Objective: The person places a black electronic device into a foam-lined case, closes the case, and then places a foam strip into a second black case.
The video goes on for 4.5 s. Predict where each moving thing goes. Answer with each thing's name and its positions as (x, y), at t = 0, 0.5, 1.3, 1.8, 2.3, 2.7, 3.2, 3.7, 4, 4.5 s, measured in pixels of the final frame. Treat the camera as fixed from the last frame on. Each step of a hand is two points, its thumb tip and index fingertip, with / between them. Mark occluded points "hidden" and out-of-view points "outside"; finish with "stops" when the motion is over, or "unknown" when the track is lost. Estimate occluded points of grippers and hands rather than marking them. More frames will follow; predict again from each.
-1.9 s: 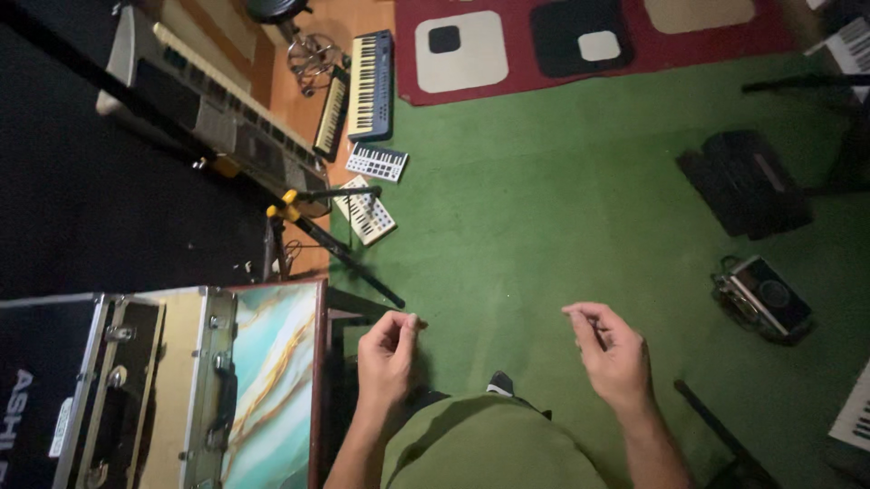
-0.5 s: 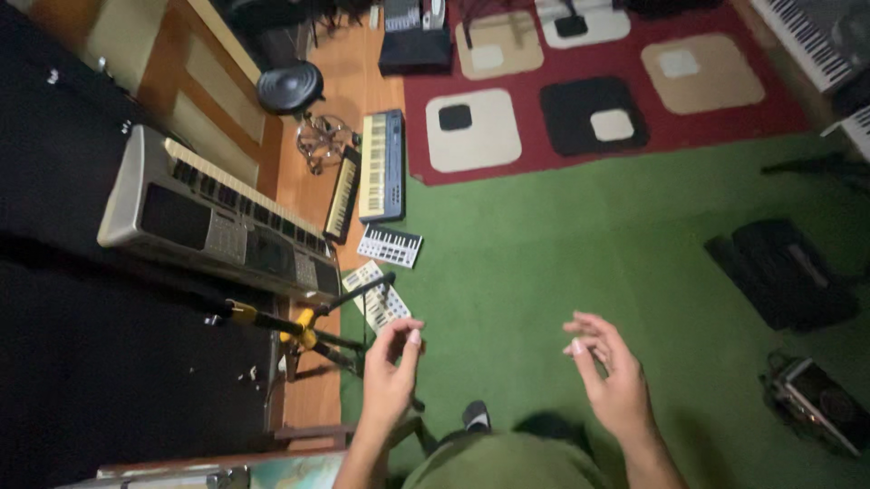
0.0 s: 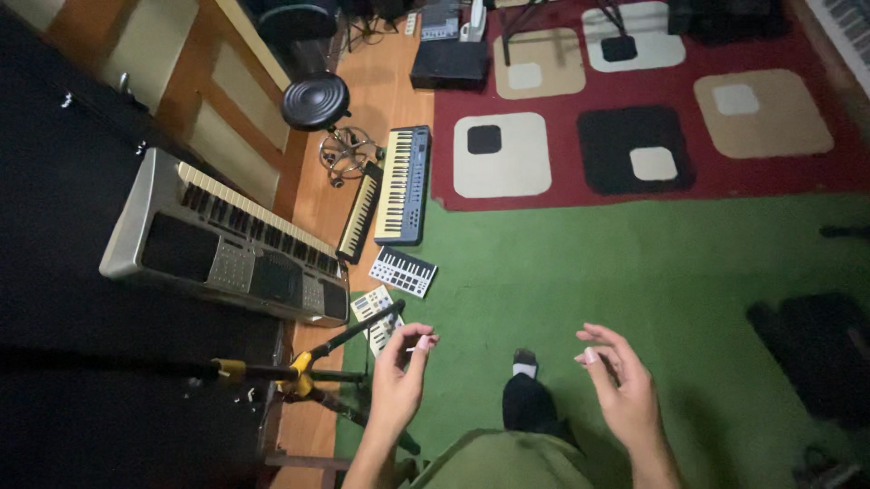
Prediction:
left hand: (426, 341)/(430, 332) (472, 222)/(474, 216) (594, 108)/(602, 108) (720, 204)/(734, 210) (786, 242)/(806, 241) outside/(857, 220) outside outside outside outside
right hand: (589, 356)/(589, 330) (619, 219)/(616, 200) (678, 189)/(694, 182) (724, 333)/(766, 324) (831, 402)/outside outside outside outside outside outside

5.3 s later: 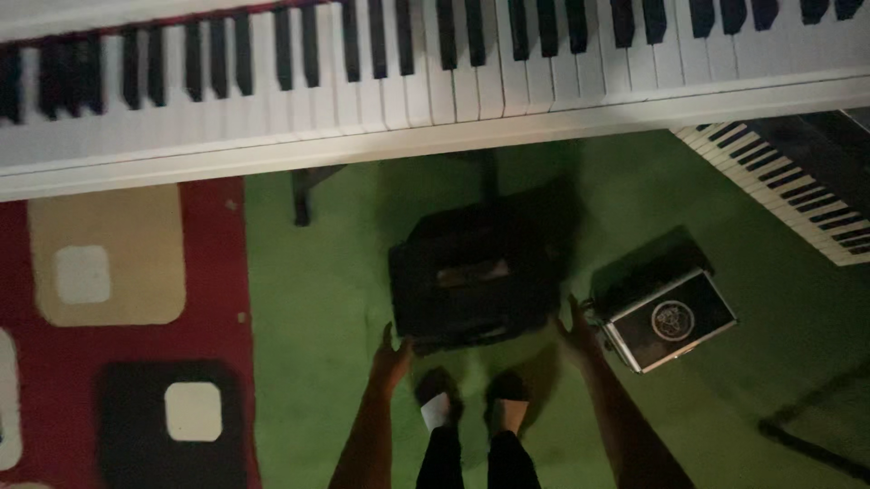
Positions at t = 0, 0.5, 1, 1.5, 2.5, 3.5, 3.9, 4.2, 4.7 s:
black plastic case with red-lettered label: (473, 285) (472, 285) (467, 301) (464, 330) hidden hidden outside outside outside
left hand: (414, 332)/(388, 316) (411, 315)/(382, 315) (395, 325)/(382, 319) (340, 388)/(332, 350) unknown
right hand: (550, 312)/(572, 290) (538, 302)/(555, 291) (547, 315)/(554, 315) (596, 374)/(617, 355) unknown

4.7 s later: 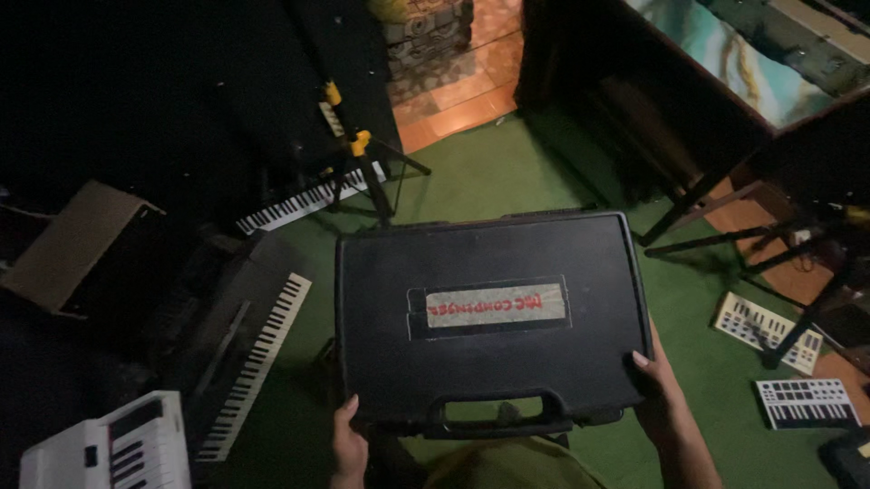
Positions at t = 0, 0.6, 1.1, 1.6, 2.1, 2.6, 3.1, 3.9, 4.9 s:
black plastic case with red-lettered label: (489, 319) (521, 270) (506, 191) (493, 137) (531, 96) (571, 59) (609, 5) outside (742, 52)
left hand: (348, 400)/(367, 391) (393, 323)/(379, 304) (384, 222)/(376, 204) (377, 148)/(373, 124) (426, 104)/(417, 89) (475, 66)/(466, 58) outside outside (668, 22)/(677, 17)
right hand: (632, 351)/(641, 320) (661, 303)/(668, 275) (621, 226)/(635, 218) (592, 186)/(613, 189) (626, 136)/(642, 141) (663, 95)/(678, 101) (680, 49)/(697, 59) (739, 42)/(766, 55) (775, 103)/(797, 106)

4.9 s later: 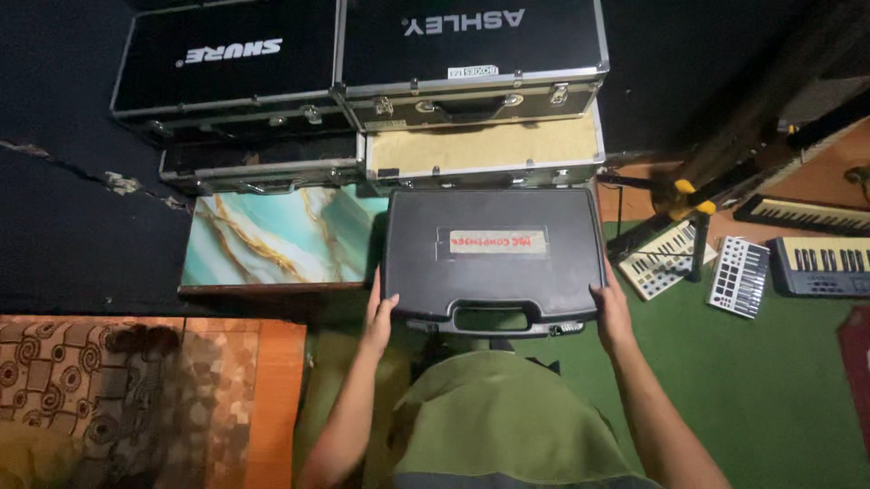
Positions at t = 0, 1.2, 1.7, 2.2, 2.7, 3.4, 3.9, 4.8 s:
black plastic case with red-lettered label: (492, 255) (487, 240) (491, 216) (479, 201) (479, 198) (480, 203) (485, 205) (490, 241)
left hand: (391, 303)/(381, 272) (393, 271)/(371, 241) (396, 205)/(379, 179) (401, 192)/(396, 171) (396, 195)/(393, 172) (378, 210)/(362, 176) (354, 219)/(351, 205) (362, 277)/(344, 221)
right hand: (595, 289)/(601, 255) (585, 269)/(610, 226) (575, 214)/(594, 177) (553, 192)/(558, 160) (563, 192)/(568, 162) (577, 195)/(585, 164) (617, 187)/(617, 171) (605, 246)/(628, 206)

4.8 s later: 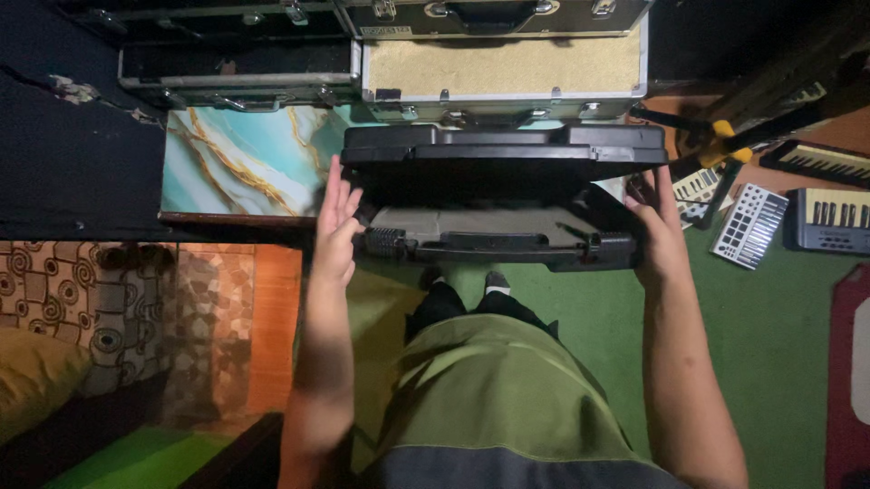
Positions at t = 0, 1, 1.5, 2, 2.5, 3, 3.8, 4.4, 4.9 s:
black plastic case with red-lettered label: (500, 194) (502, 216) (499, 217) (508, 204) (513, 173) (482, 51) outside outside outside
left hand: (355, 226)/(334, 161) (351, 209)/(353, 197) (336, 250)/(334, 218) (348, 271)/(322, 206) (351, 245)/(327, 178) (309, 118)/(292, 54) outside outside outside
right hand: (629, 208)/(662, 162) (664, 217)/(635, 200) (680, 234)/(663, 188) (686, 261)/(697, 184) (682, 248)/(709, 161) (652, 136)/(688, 73) outside outside outside

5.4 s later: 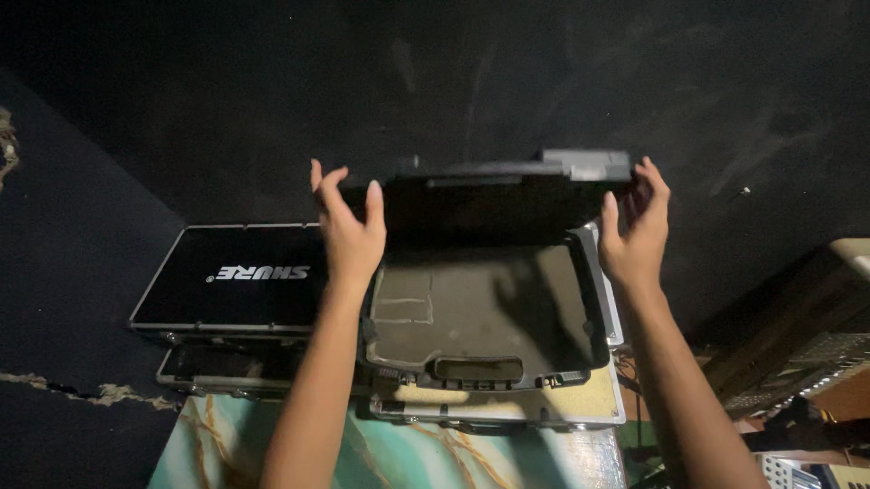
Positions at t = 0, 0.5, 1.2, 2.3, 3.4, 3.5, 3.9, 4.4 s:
black plastic case with red-lettered label: (483, 292) (482, 274) (484, 268) (477, 280) (476, 292) stops
left hand: (378, 193)/(342, 168) (409, 163)/(368, 114) (419, 158)/(384, 102) (451, 354)/(435, 336) (438, 412)/(430, 434) (433, 417)/(421, 432) (396, 457)/(405, 424) outside/(491, 475)
right hand: (609, 199)/(641, 160) (574, 161)/(605, 113) (558, 164)/(597, 95) (511, 349)/(529, 329) (570, 409)/(580, 439) (570, 426)/(584, 449) outside/(562, 468) outside

